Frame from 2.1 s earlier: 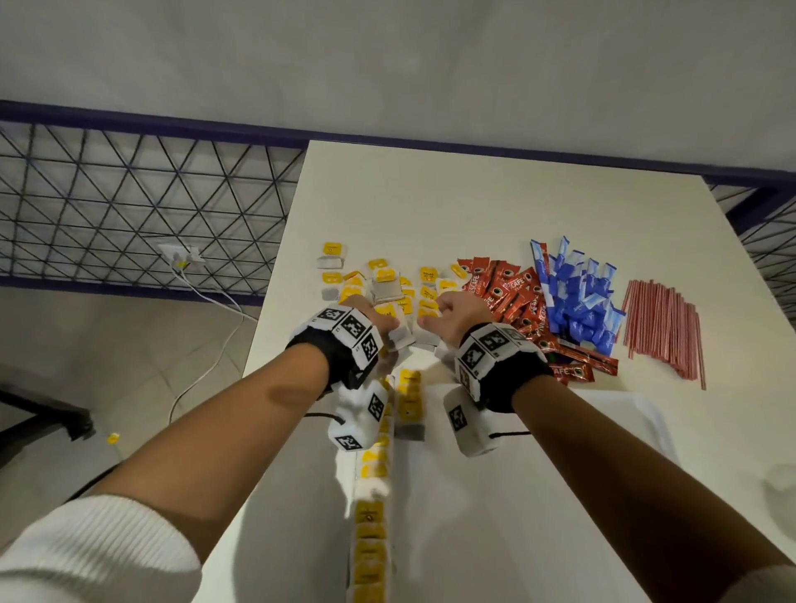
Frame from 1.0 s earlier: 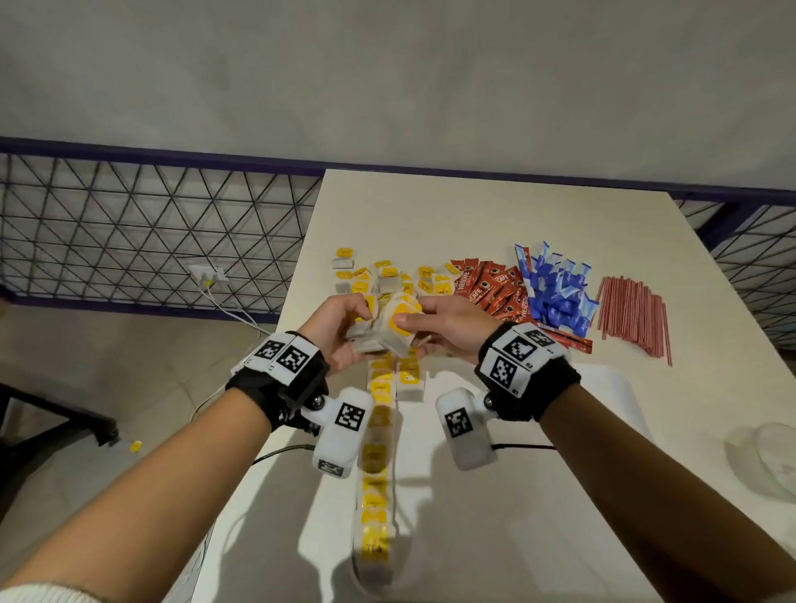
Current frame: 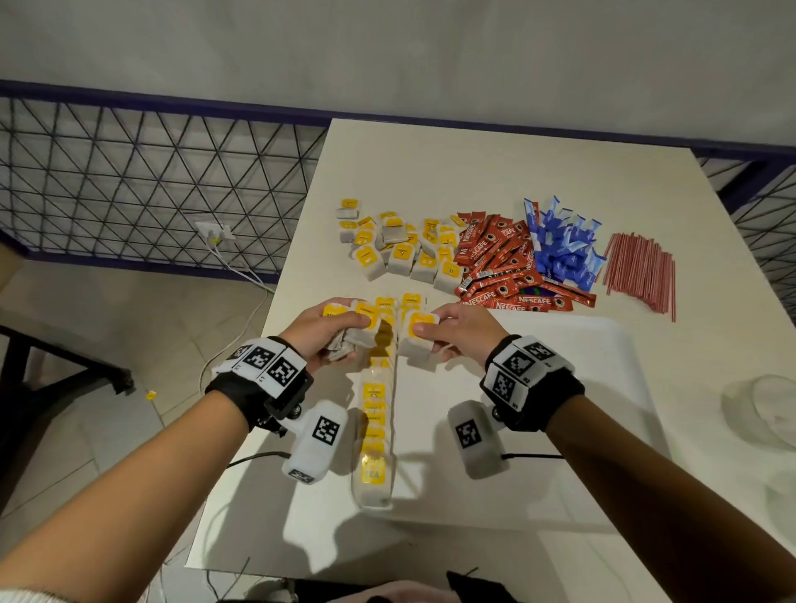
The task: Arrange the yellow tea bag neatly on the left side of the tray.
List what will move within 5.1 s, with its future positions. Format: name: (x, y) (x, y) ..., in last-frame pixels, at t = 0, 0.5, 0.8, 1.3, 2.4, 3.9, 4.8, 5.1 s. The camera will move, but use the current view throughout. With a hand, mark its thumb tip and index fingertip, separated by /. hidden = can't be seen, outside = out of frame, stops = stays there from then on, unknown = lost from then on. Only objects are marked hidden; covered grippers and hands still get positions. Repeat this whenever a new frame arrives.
bunch of yellow tea bags: (351, 327) (352, 328) (358, 324) (364, 333) (362, 351) (394, 348) (362, 369) (359, 363)
yellow tea bag: (419, 333) (419, 354) (412, 342) (411, 337) (412, 331) hidden hidden hidden
yellow tea bag: hidden hidden hidden hidden (419, 362) hidden (414, 344) (414, 344)
yellow tea bag: hidden hidden hidden hidden hidden (400, 335) (422, 379) (412, 371)
left hand: (371, 319)/(364, 305) (371, 324)/(366, 310) (377, 320)/(374, 308) (384, 331)/(378, 319) (394, 347)/(391, 342) (402, 285)/(423, 316) (390, 352)/(390, 353) (384, 353)/(384, 354)
right hand: (412, 326)/(423, 325) (408, 348)/(424, 345) (408, 340)/(422, 336) (412, 331)/(424, 326) (414, 349)/(421, 349) (396, 331)/(415, 338) (422, 373)/(433, 370) (411, 370)/(420, 366)

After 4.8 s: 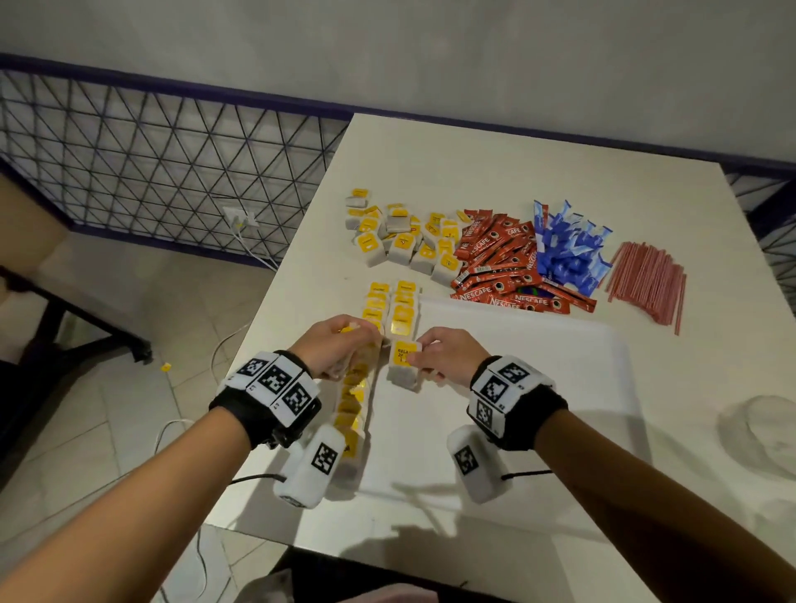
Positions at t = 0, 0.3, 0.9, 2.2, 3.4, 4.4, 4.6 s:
bunch of yellow tea bags: (346, 346) (344, 340) hidden (374, 324) (345, 333) hidden hidden
yellow tea bag: (404, 362) (397, 355) (396, 344) hidden hidden hidden hidden
yellow tea bag: hidden hidden hidden (392, 333) (397, 352) hidden hidden
yellow tea bag: hidden hidden hidden hidden hidden (386, 334) (396, 351)
left hand: (375, 332)/(375, 333) (369, 333)/(369, 334) (403, 350)/(390, 320) (384, 335)/(395, 305) (364, 335)/(363, 331) (389, 333)/(378, 334) (397, 354)/(381, 354)
right hand: (405, 357)/(416, 354) (396, 353)/(405, 351) (397, 335)/(409, 332) (388, 327)/(403, 320) (388, 348)/(404, 341) (392, 329)/(404, 332) (399, 348)/(414, 352)

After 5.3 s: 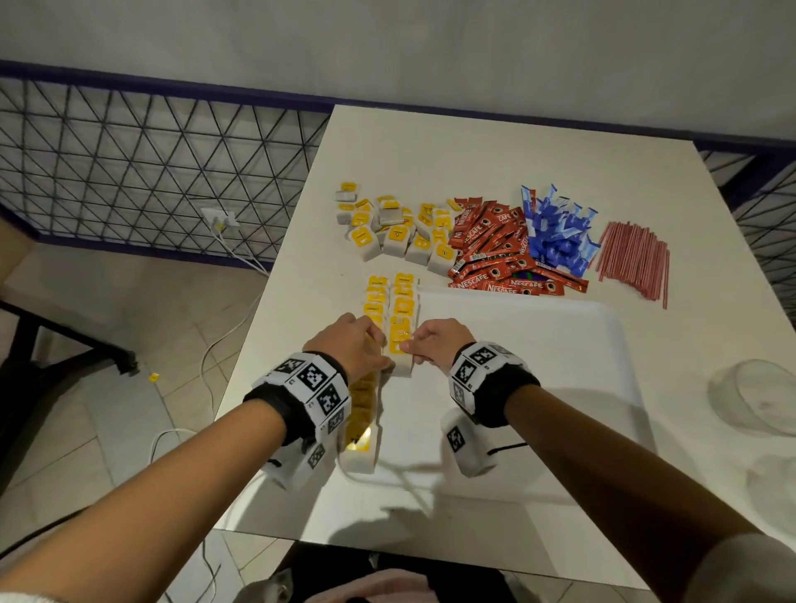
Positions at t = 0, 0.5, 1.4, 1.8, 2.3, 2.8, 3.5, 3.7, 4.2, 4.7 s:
bunch of yellow tea bags: hidden hidden (361, 235) (368, 239) (366, 245) (370, 246) (368, 251) (370, 250) (354, 235) (313, 251)
bunch of yellow tea bags: hidden hidden (441, 243) (443, 254) (433, 246) (420, 246) (435, 244) (434, 244) (433, 235) (336, 255)
left hand: (392, 358)/(382, 343) (399, 364)/(389, 327) (366, 238)/(341, 220) (380, 246)/(362, 232) (373, 258)/(359, 244) (381, 272)/(373, 239) (353, 275)/(370, 245) (362, 263)/(376, 232) (357, 230)/(356, 231) (316, 216)/(349, 236)
right hand: (396, 344)/(412, 348) (397, 334)/(412, 339) (448, 241)/(441, 229) (439, 251)/(441, 233) (426, 241)/(437, 245) (409, 242)/(417, 223) (422, 236)/(433, 222) (420, 236)/(430, 221) (417, 224)/(427, 211) (313, 255)/(314, 241)

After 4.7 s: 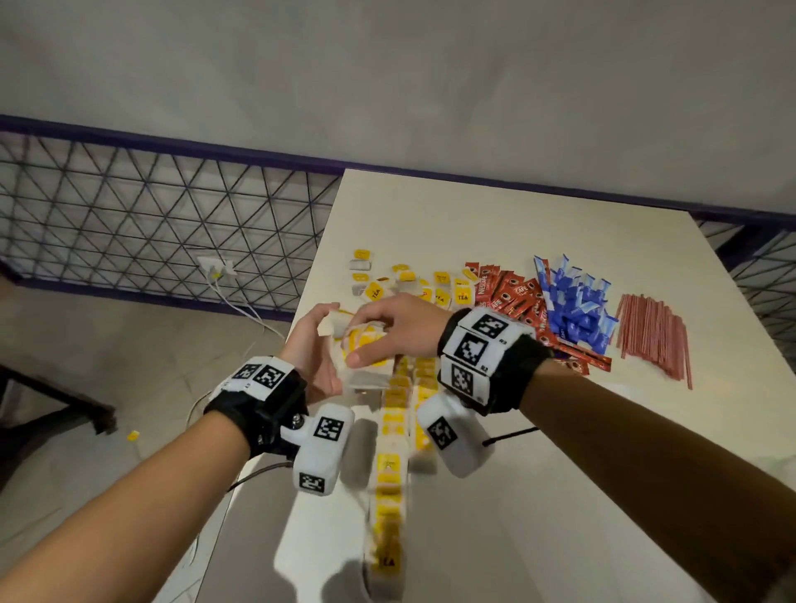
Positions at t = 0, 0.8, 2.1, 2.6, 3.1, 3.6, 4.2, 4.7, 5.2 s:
bunch of yellow tea bags: (341, 346) (343, 410) (350, 451) (334, 443) (341, 443) (367, 451) (355, 444) (339, 464) (349, 465)
yellow tea bag: hidden (369, 406) (437, 495) (424, 469) (425, 473) (427, 491) stops
yellow tea bag: hidden hidden hidden hidden hidden (381, 456) (393, 451) (420, 462) (424, 518)
left hand: (344, 307)/(381, 332) (330, 377)/(354, 391) (362, 413)/(375, 438) (345, 410)/(353, 434) (357, 415)/(362, 439) (379, 420)/(397, 442) (373, 417)/(386, 424) (375, 426)/(372, 439) (380, 433)/(383, 455)
right hand: (345, 356)/(344, 337) (339, 399)/(372, 400) (421, 497)/(433, 482) (429, 466)/(435, 461) (423, 432)/(443, 431) (381, 438)/(402, 436) (396, 420)/(414, 417) (421, 434)/(429, 408) (428, 498)/(426, 484)

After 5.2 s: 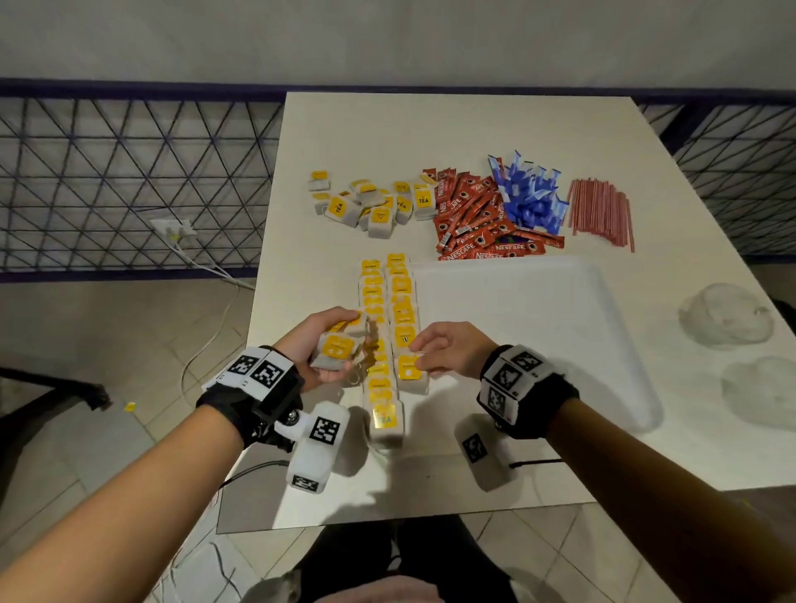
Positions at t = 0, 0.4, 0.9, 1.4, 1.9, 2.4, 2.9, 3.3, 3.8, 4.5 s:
bunch of yellow tea bags: (338, 344) (324, 346) (327, 350) (337, 341) (356, 325) (333, 336) (324, 347) (326, 351) (340, 349) (380, 342)
yellow tea bag: (410, 372) (409, 353) (409, 353) (408, 354) (408, 354) (408, 354) (408, 354) hidden hidden hidden
yellow tea bag: hidden hidden hidden (330, 344) (357, 319) (411, 326) (411, 377) (408, 362) (410, 361) hidden
left hand: (362, 315)/(367, 331) (342, 318)/(350, 333) (345, 321)/(355, 336) (347, 307)/(353, 326) (366, 294)/(385, 301) (346, 314)/(354, 323) (336, 327)/(342, 330) (339, 331)/(344, 335) (347, 325)/(355, 333) (388, 299)/(408, 317)
right hand: (413, 365)/(409, 353) (416, 343)/(409, 335) (416, 340)/(413, 336) (410, 317)/(419, 311) (359, 315)/(364, 304) (411, 320)/(422, 314) (407, 372)/(418, 366) (407, 358)/(418, 354) (408, 346)/(428, 342) (396, 318)/(404, 305)

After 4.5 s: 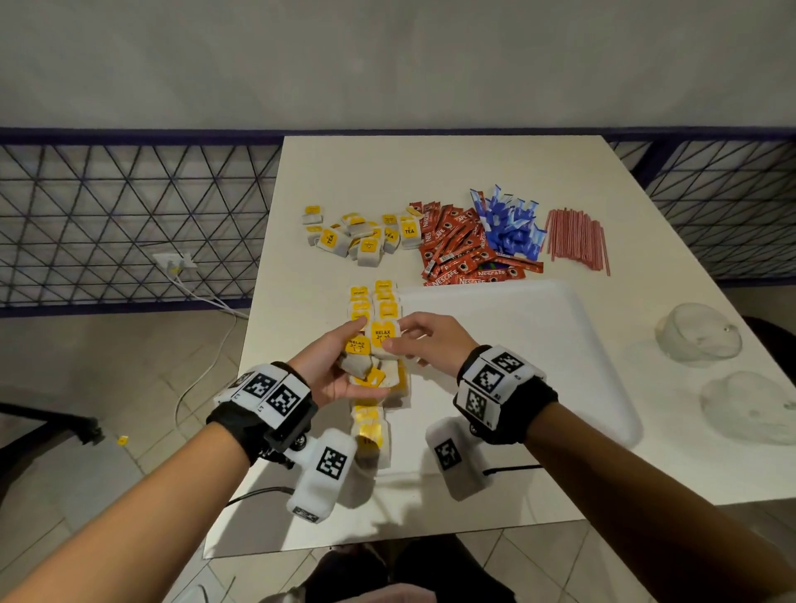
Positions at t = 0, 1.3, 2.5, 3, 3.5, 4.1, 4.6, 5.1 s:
bunch of yellow tea bags: (364, 362) (322, 383) (337, 364) (326, 369) (335, 361) (330, 343) (353, 360) (354, 352)
yellow tea bag: (384, 338) (398, 400) stops
yellow tea bag: hidden hidden (366, 365) (371, 343) (365, 353) (366, 346) (386, 377) (398, 360)
left hand: (372, 320)/(391, 338) (335, 352)/(350, 362) (345, 331)/(365, 341) (336, 338)/(346, 339) (369, 364)/(366, 342) (361, 337)/(362, 334) (384, 367)/(381, 367) (385, 352)/(385, 348)
right hand: (379, 339)/(388, 327) (394, 400)/(403, 390) (349, 357)/(369, 360) (367, 337)/(375, 328) (361, 345)/(362, 337) (366, 342)/(371, 338) (394, 338)/(396, 348) (399, 362)/(395, 364)

